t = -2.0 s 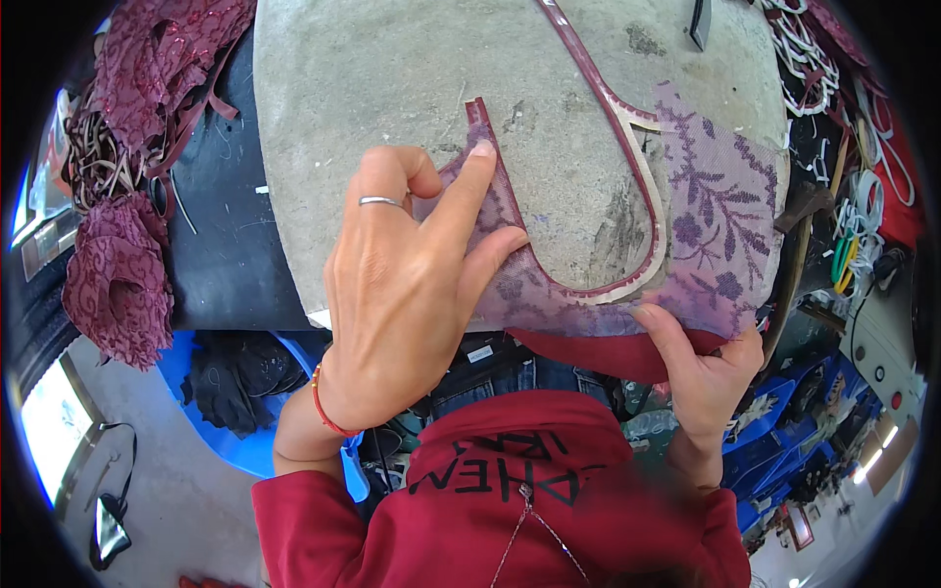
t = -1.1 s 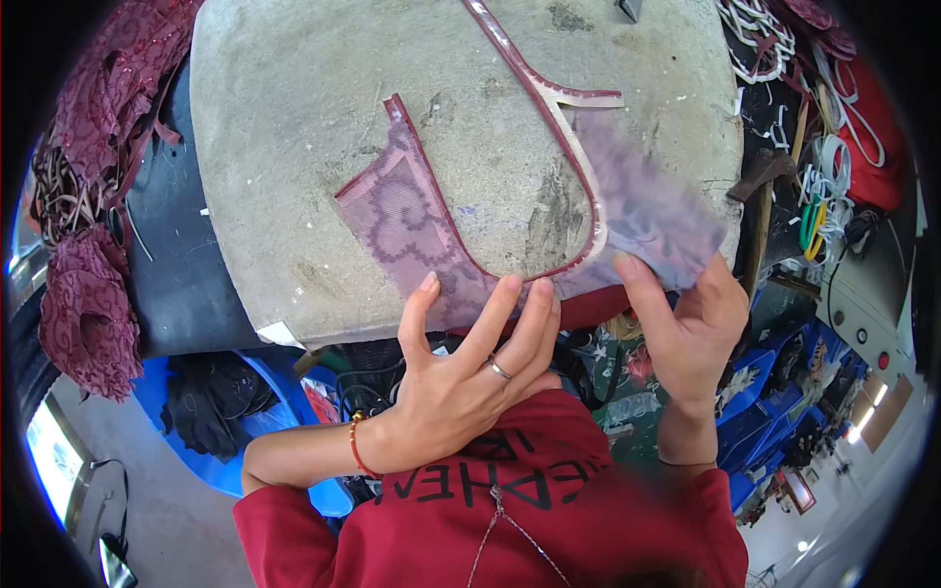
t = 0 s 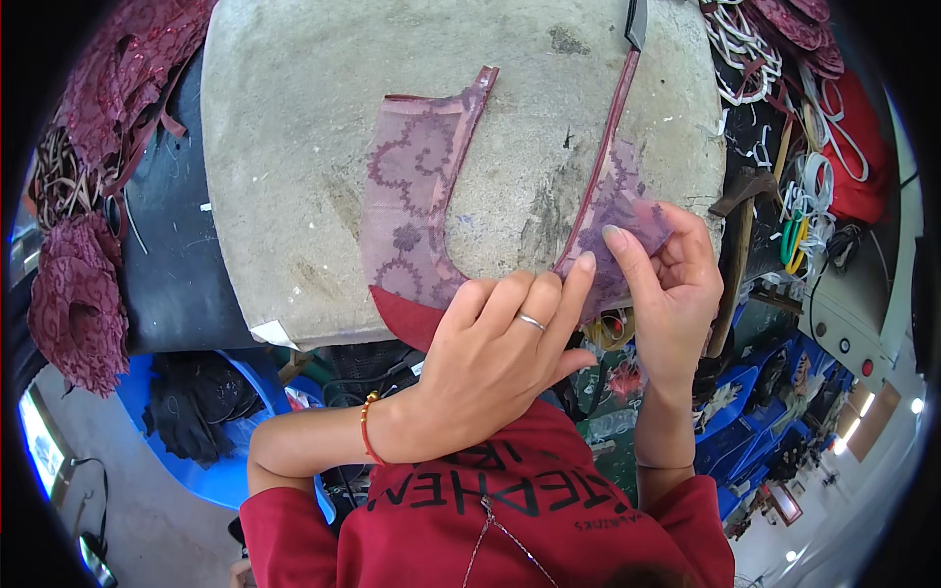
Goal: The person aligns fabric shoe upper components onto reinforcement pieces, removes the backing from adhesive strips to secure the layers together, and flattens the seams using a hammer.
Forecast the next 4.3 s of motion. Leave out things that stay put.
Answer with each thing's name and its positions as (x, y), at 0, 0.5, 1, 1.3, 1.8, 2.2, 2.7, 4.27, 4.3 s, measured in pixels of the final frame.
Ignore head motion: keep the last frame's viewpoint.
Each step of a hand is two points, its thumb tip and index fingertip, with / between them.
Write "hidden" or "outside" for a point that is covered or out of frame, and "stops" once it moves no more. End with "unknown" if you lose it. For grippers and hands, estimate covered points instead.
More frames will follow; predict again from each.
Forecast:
burgundy lace shoe upper: (448, 294) (563, 303) (556, 300) (568, 291) (561, 293) (553, 298) (495, 304) (490, 332) (490, 338)
left hand: (568, 362)/(584, 270) (553, 274)/(592, 208) (546, 252)/(588, 204) (539, 253)/(622, 193) (545, 249)/(614, 177) (541, 247)/(619, 194) (395, 145)/(442, 97) (483, 150)/(501, 106) (485, 155)/(507, 109)
right hand: (612, 234)/(637, 205) (600, 237)/(633, 204) (629, 228)/(644, 204) (632, 240)/(653, 216) (627, 237)/(648, 205) (619, 243)/(627, 212) (658, 219)/(664, 194) (537, 154)/(539, 109) (538, 147)/(542, 96)

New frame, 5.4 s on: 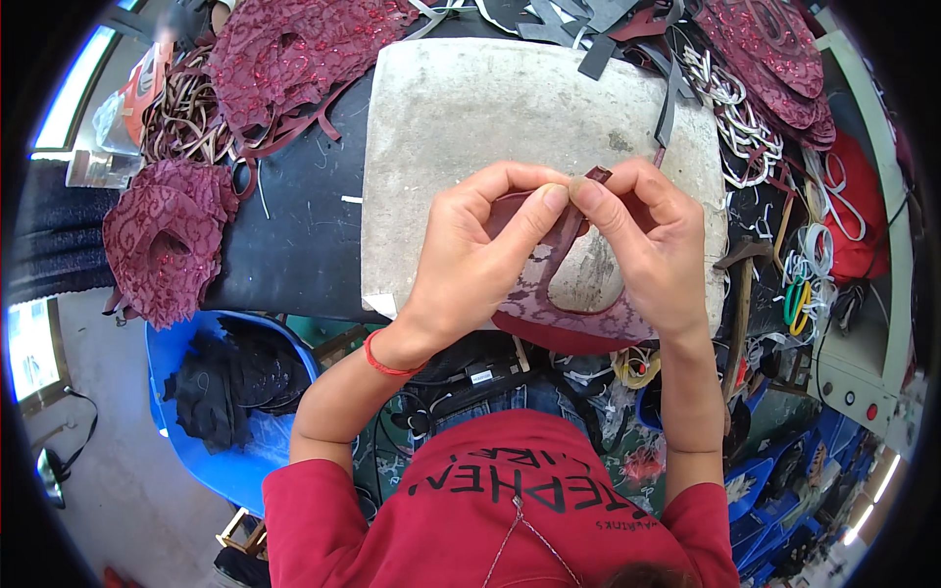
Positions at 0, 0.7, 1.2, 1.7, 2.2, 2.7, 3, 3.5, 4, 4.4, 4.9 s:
burgundy lace shoe upper: (559, 316) (557, 318) (682, 104) (709, 184) (800, 473) (749, 226) stops
stack of dark gray reinforcement pieces: hidden hidden hidden hidden (663, 60) (657, 44) outside (542, 77) (526, 116) (547, 150) (538, 146)
left hand: (560, 196)/(572, 187) (456, 252)/(523, 221) (571, 182)/(585, 176) (576, 185)/(584, 151) (672, 131)/(673, 120) outside outside (537, 42)/(556, 45) (502, 55)/(541, 85) (534, 93)/(552, 111) (516, 101)/(546, 106)
right hand: (579, 189)/(582, 204) (605, 348)/(591, 304) (751, 159)/(740, 146) (772, 242)/(763, 222) (825, 453)/(826, 431) (786, 196)/(794, 174) (704, 16)/outside (566, 40)/(567, 22) (573, 91)/(585, 74) (572, 121)/(588, 101) (671, 188)/(673, 154)

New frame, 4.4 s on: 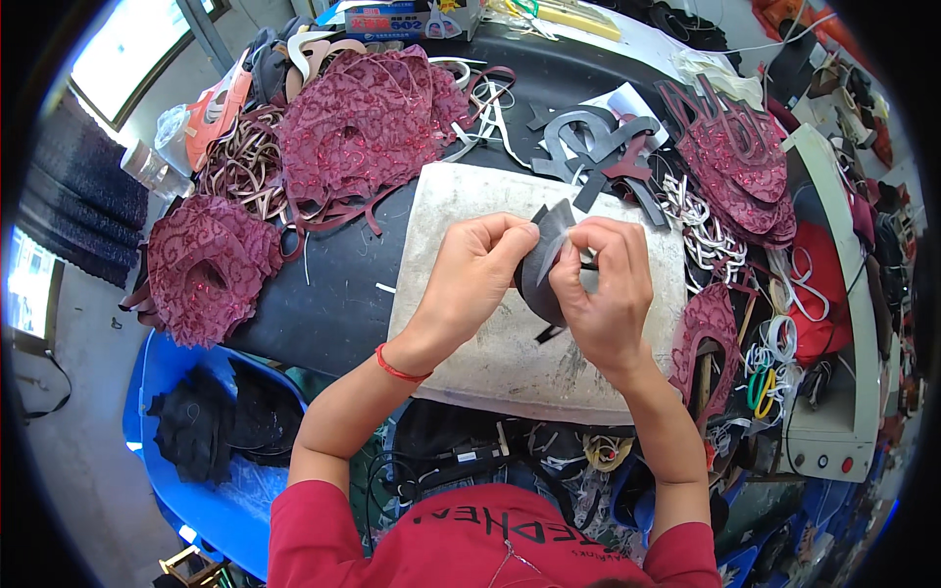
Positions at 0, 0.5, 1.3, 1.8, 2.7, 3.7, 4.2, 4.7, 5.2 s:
stack of dark gray reinforcement pieces: (541, 272) (537, 272) (556, 290) (551, 297) (521, 329) (590, 327) (752, 436) (766, 340) (562, 173)
long burgundy strip with translucent backing: hidden hidden hidden hidden (558, 335) (579, 385) (582, 425) (563, 344) hidden
small translucent backing scrap: hidden hidden hidden hidden (599, 348) (662, 525) (516, 496) (635, 467) (733, 424)
left hand: (537, 230)/(548, 243) (525, 237)/(544, 240) (550, 313)/(558, 292) (539, 330)/(549, 312) (510, 310)/(524, 306) (491, 151)/(477, 181) (703, 162)/(655, 163) (659, 23)/(641, 46) (517, 121)/(511, 113)
right hand: (560, 252)/(572, 240) (625, 299)/(626, 275) (565, 316)/(574, 301) (555, 333)/(564, 320) (571, 346)/(581, 336) (688, 519)/(680, 513) (551, 466)/(573, 462) (630, 561)/(632, 550) (731, 359)/(741, 356)

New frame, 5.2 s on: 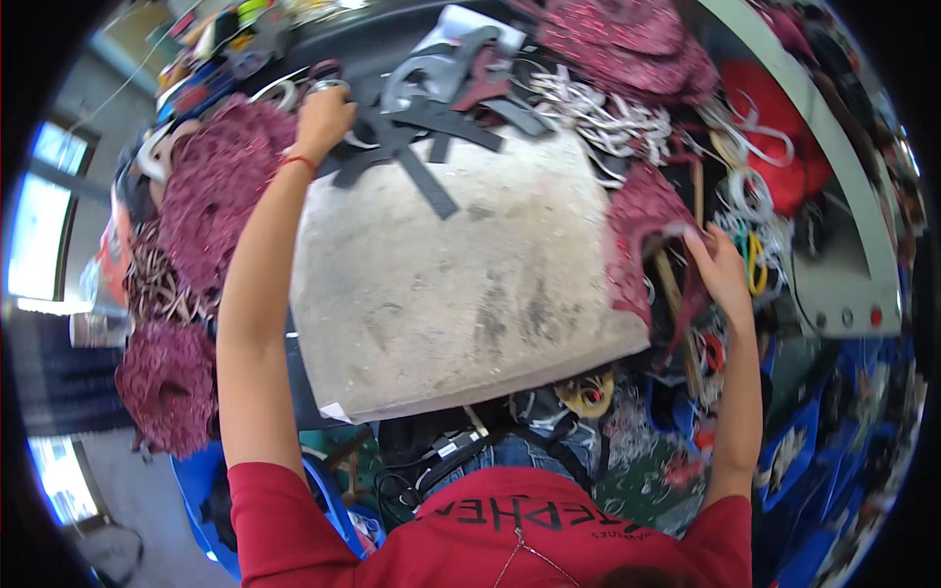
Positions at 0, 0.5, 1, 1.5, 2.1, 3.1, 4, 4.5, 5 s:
burgundy lace shoe upper: (647, 213) (738, 187) (733, 199) (758, 195) (685, 145) (613, 143) (392, 190) (411, 180) (410, 187)
stack of dark gray reinforcement pieces: (400, 135) (364, 134) stops
dark gray U-shaped reinforcement piece: hidden (330, 133) (370, 74) (450, 144) (407, 208) (413, 191) (423, 204) stops
small translucent backing scrap: (711, 323) (778, 240) (773, 253) (809, 248) hidden hidden (428, 187) (434, 177) (469, 279)
left hand: (352, 106)/(344, 102) (330, 79)/(320, 87) (348, 31)/(347, 2) (425, 131)/(424, 118) (395, 297)/(383, 229) (434, 249)/(400, 186) (362, 251)/(362, 238) (394, 244)/(414, 204) (457, 254)/(449, 205)
right hand: (691, 236)/(704, 227) (790, 249)/(790, 232) (788, 262)/(787, 246) (815, 261)/(815, 245) (779, 180)/(772, 159) (690, 148)/(680, 132) (443, 179)/(463, 182) (451, 181)/(474, 163) (486, 267)/(516, 224)

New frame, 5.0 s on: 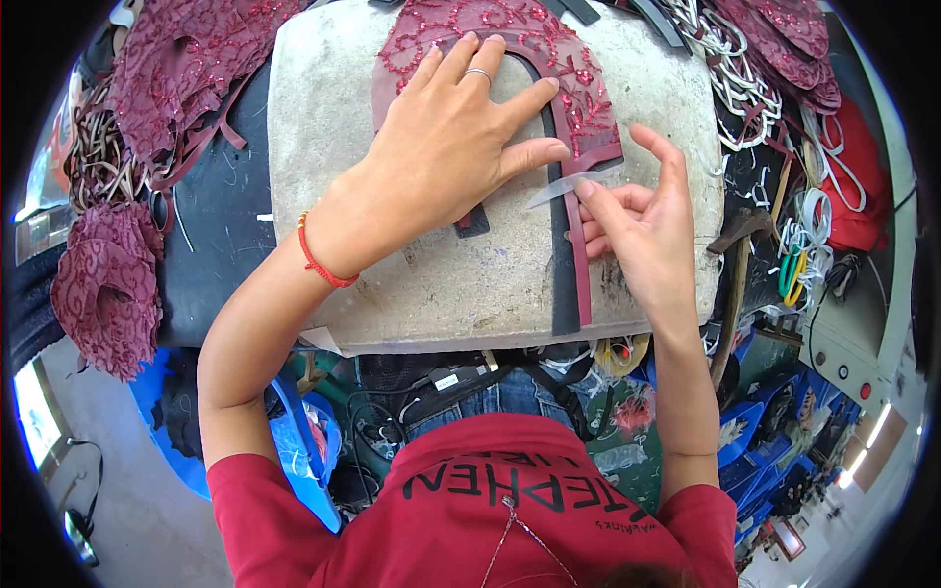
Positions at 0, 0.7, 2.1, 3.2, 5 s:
burgundy lace shoe upper: (507, 37) (485, 36) (454, 34) (478, 34) (478, 34)
small translucent backing scrap: (559, 188) hidden hidden (462, 99) (462, 99)
left hand: (548, 148)/(558, 80) (409, 60)/(408, 32) (410, 143)/(407, 90) (429, 238)/(439, 184) (419, 248)/(446, 193)
right hand: (584, 180)/(625, 139) (675, 183)/(667, 158) (532, 76)/(492, 43) (483, 213)/(477, 168) (530, 236)/(506, 201)

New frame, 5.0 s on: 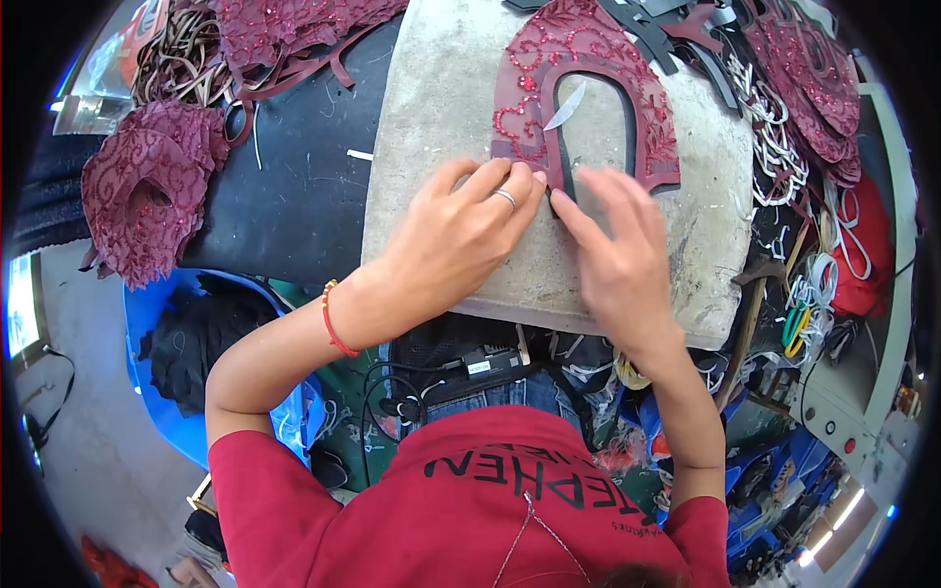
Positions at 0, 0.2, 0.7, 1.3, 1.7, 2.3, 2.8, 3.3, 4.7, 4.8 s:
burgundy lace shoe upper: (582, 62) (582, 62) (582, 62) (582, 62) (582, 62) (582, 62) (582, 62) (582, 62) (648, 101) (636, 114)
dark gray U-shaped reinforcement piece: (612, 82) (612, 82) (612, 82) (612, 82) (612, 82) (612, 82) (612, 82) (612, 82) (669, 142) (656, 158)
wooden-handled hammer: (754, 301) (754, 301) (768, 267) (622, 195) (643, 115) (694, 97) (712, 194) (773, 80) (836, 295) (836, 295)
left hand: (502, 223)/(538, 181) (499, 221)/(535, 176) (492, 223)/(525, 174) (495, 227)/(517, 187) (499, 224)/(521, 189) (491, 213)/(533, 168) (488, 205)/(531, 162) (528, 86)/(542, 67) (633, 95)/(638, 90) (603, 125)/(606, 106)
right hand: (595, 237)/(585, 201) (765, 301)/(779, 290) (753, 305)/(737, 300) (625, 241)/(640, 239) (628, 148)/(639, 169) (690, 143)/(693, 171) (697, 252)/(693, 261) (739, 119)/(715, 145) (731, 140)/(700, 115) (686, 139)/(668, 112)

